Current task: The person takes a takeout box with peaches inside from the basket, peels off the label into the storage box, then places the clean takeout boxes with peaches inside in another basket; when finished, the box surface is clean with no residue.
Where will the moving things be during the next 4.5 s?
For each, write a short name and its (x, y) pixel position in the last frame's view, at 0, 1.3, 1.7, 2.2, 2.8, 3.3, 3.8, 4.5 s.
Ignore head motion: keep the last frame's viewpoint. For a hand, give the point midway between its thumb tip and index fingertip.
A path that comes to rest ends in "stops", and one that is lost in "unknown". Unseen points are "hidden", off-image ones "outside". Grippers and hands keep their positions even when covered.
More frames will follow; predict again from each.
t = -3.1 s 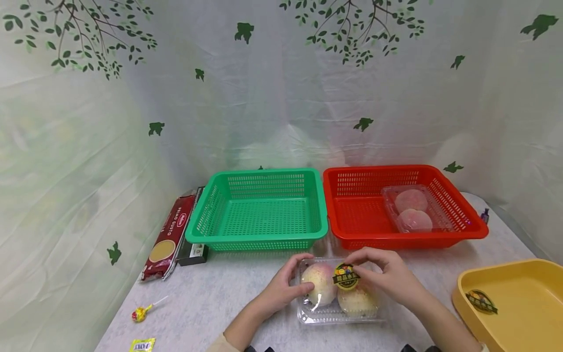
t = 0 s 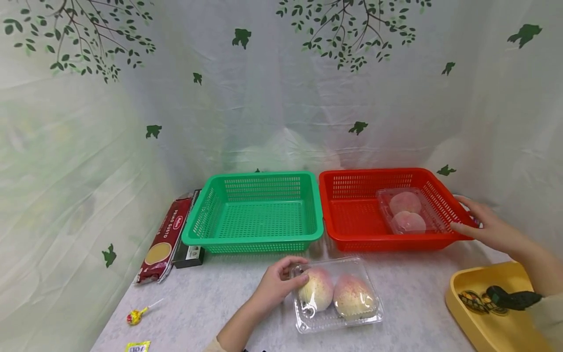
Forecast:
clear takeout box with two peaches: (337, 294) (338, 311) (339, 312) (349, 310) (360, 248) (365, 204) (373, 199) (365, 206)
left hand: (300, 270) (306, 290) (306, 289) (312, 287) (324, 232) (333, 194) (348, 187) (348, 196)

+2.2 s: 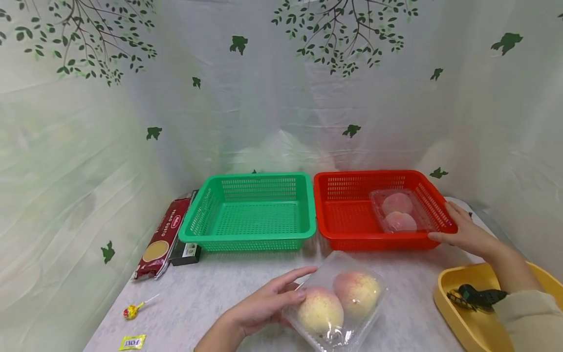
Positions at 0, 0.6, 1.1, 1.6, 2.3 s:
clear takeout box with two peaches: (338, 303) (349, 244) (355, 203) (364, 198) (356, 205)
left hand: (303, 281) (315, 229) (325, 193) (340, 187) (341, 195)

